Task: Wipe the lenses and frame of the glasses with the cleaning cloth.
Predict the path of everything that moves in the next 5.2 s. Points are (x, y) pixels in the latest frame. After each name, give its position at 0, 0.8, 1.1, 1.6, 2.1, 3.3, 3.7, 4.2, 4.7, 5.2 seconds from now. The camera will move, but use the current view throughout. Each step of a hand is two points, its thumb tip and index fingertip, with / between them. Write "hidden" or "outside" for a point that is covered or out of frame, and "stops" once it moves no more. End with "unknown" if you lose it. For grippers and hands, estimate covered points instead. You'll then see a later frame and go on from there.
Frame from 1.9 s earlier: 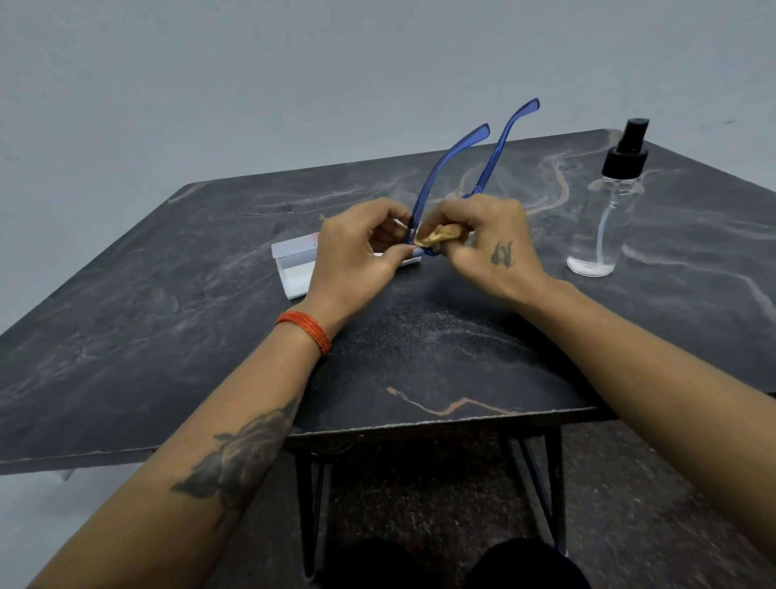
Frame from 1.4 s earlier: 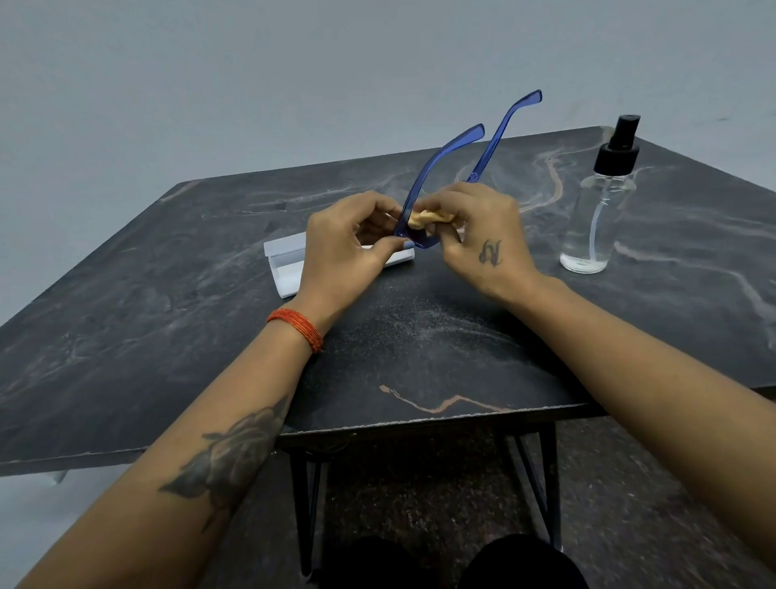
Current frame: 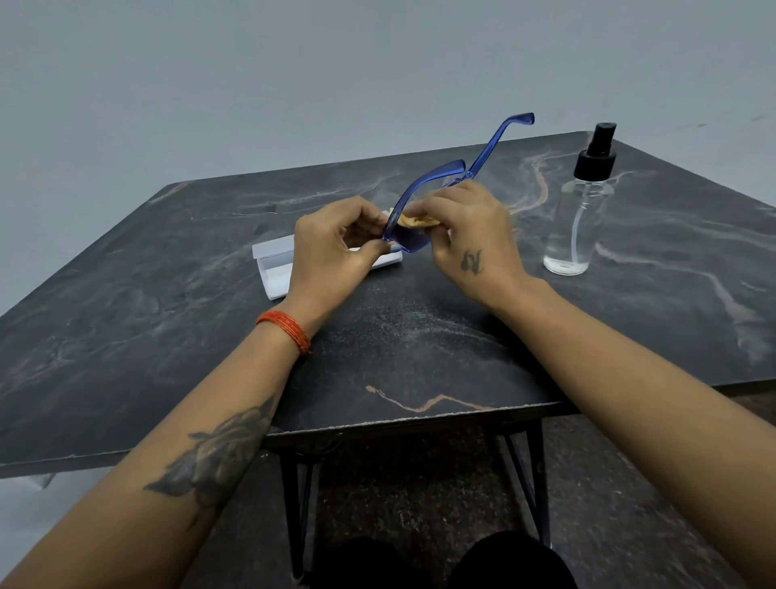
yellow cleaning cloth: (418, 222) (415, 234) (419, 239) (405, 236) (421, 231) (411, 229) (423, 222) (415, 230) (414, 242) (422, 229)
right hand: (438, 225)/(409, 213) (425, 240)/(402, 223) (431, 238)/(415, 238) (401, 246)/(396, 229) (413, 229)/(415, 224) (411, 234)/(410, 230) (423, 225)/(424, 219) (410, 233)/(411, 227) (409, 243)/(416, 238) (414, 233)/(423, 223)

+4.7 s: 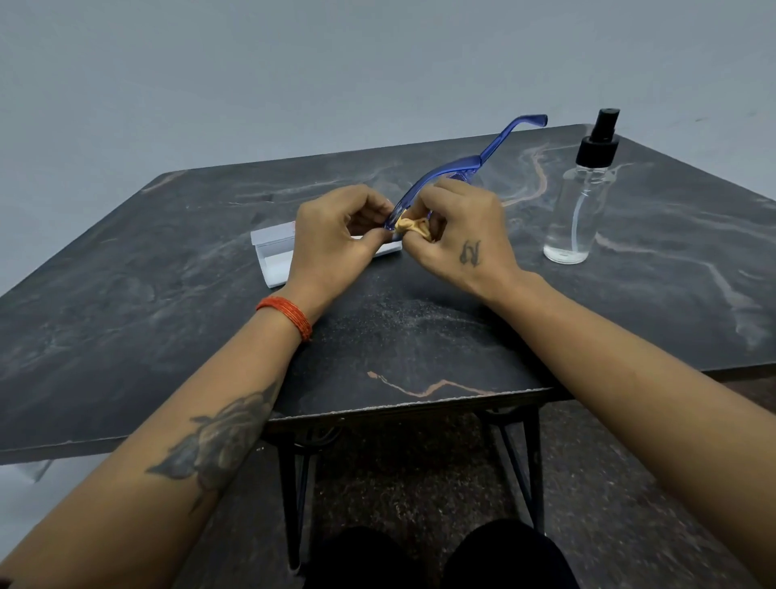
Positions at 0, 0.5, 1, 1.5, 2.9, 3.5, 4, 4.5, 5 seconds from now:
yellow cleaning cloth: (413, 227) (421, 215) (409, 220) (416, 216) (412, 211) (415, 213) (402, 212) (454, 177) (414, 214)
left hand: (391, 231)/(387, 213) (395, 232)/(391, 213) (389, 229)/(388, 207) (385, 223)/(382, 205) (366, 212)/(373, 200) (370, 211)/(374, 194) (377, 212)/(375, 195) (376, 219)/(379, 203) (380, 218)/(381, 202)
right hand: (408, 229)/(415, 224) (413, 219)/(423, 209) (408, 223)/(404, 217) (412, 216)/(414, 210) (439, 214)/(416, 207) (437, 217)/(419, 217) (416, 218)/(397, 201) (462, 171)/(457, 163) (416, 194)/(429, 179)

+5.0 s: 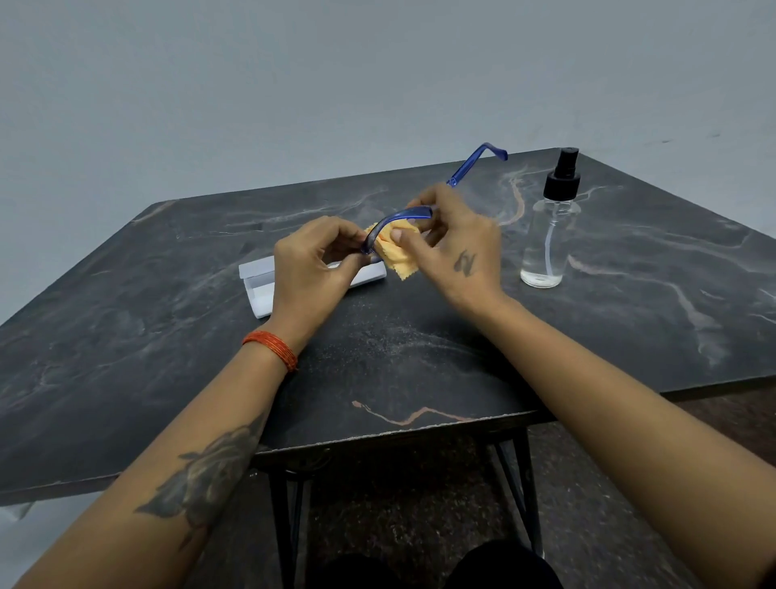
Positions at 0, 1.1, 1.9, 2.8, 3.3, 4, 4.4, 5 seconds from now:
yellow cleaning cloth: (396, 247) (379, 241) (383, 252) (386, 246) (382, 250) (395, 238) (385, 260) (377, 250)
right hand: (397, 228)/(409, 213) (399, 254)/(377, 239) (402, 257)/(379, 249) (398, 253)/(399, 243) (405, 256)/(401, 257) (399, 246)/(394, 221) (380, 260)/(378, 247) (384, 257)/(378, 248)

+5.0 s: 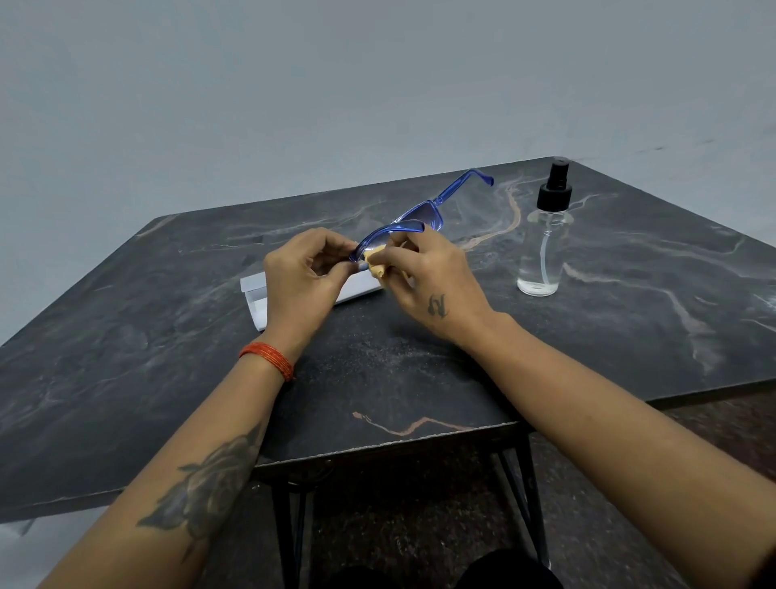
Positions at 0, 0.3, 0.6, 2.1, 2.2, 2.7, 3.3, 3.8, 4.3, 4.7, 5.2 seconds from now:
blue-framed sunglasses: (400, 223) (409, 229) (411, 223) (412, 196) (413, 196) (408, 194) (404, 201) (411, 201) (403, 200) stops
yellow cleaning cloth: (376, 262) (382, 256) (392, 256) (391, 208) (378, 217) (395, 210) (386, 232) (367, 230) (401, 211) (372, 240) (387, 214)
left hand: (359, 259)/(354, 242) (363, 264)/(365, 245) (365, 266)/(365, 249) (356, 232)/(362, 227) (357, 232)/(366, 229) (353, 233)/(354, 229) (354, 236)/(355, 233) (354, 235)/(362, 230) (354, 235)/(355, 230) stops
right hand: (383, 269)/(376, 261) (387, 253)/(386, 249) (401, 247)/(407, 252) (399, 221)/(392, 192) (393, 226)/(378, 209) (408, 214)/(403, 206) (403, 234)/(395, 235) (386, 234)/(373, 226) (420, 221)/(403, 205) (388, 238)/(376, 234) (403, 219)/(390, 205)

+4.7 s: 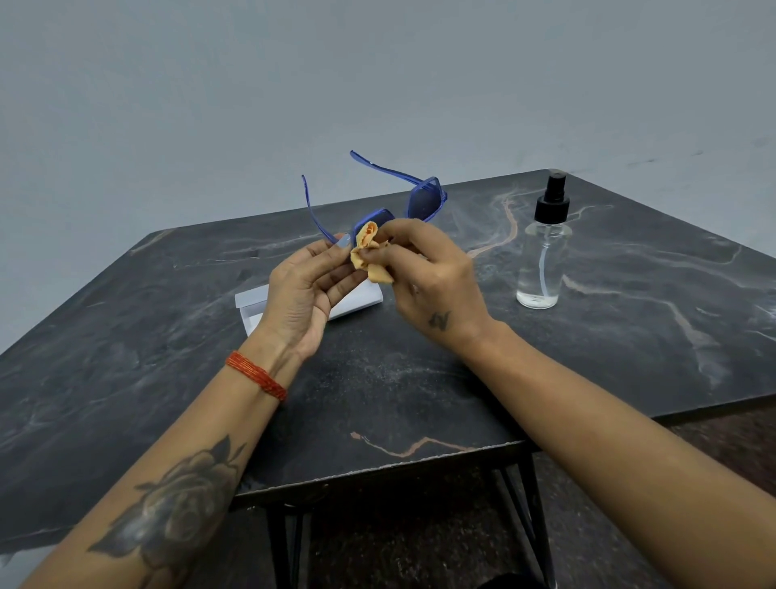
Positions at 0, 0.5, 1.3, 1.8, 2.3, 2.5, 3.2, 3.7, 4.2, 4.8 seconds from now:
yellow cleaning cloth: (369, 253) (383, 226) (393, 222) (376, 249) (364, 246) (372, 262) (363, 251) (388, 218) (372, 261) (369, 248)
right hand: (384, 251)/(372, 247) (399, 231)/(386, 217) (407, 230)/(396, 211) (402, 251)/(384, 249) (383, 247)/(367, 237) (395, 250)/(375, 251) (378, 244)/(363, 240) (403, 227)/(393, 201) (394, 246)/(377, 248) (382, 249)/(372, 238)

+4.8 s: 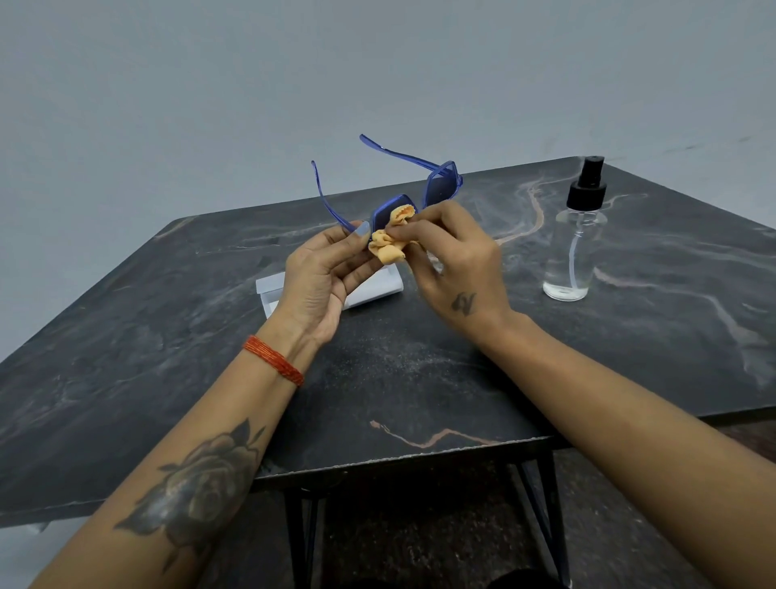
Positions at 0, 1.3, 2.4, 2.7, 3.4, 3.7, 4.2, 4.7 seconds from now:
blue-framed sunglasses: (415, 199) (418, 204) (416, 206) (420, 206) (420, 209) (419, 216) (414, 220) (390, 227)
yellow cleaning cloth: (392, 237) (412, 219) (412, 217) (384, 242) (382, 233) (409, 215) (490, 183) (461, 200)
left hand: (367, 234)/(368, 228) (373, 235)/(374, 226) (372, 239)/(372, 232) (370, 239)/(372, 230) (377, 244)/(377, 232) (376, 241)/(374, 231) (358, 242)/(359, 213) (331, 221)/(319, 185)
right hand: (405, 238)/(395, 226) (416, 213)/(417, 210) (418, 214)/(418, 211) (407, 238)/(396, 233) (401, 234)/(388, 230) (429, 220)/(410, 207) (493, 196)/(488, 174) (443, 199)/(456, 195)

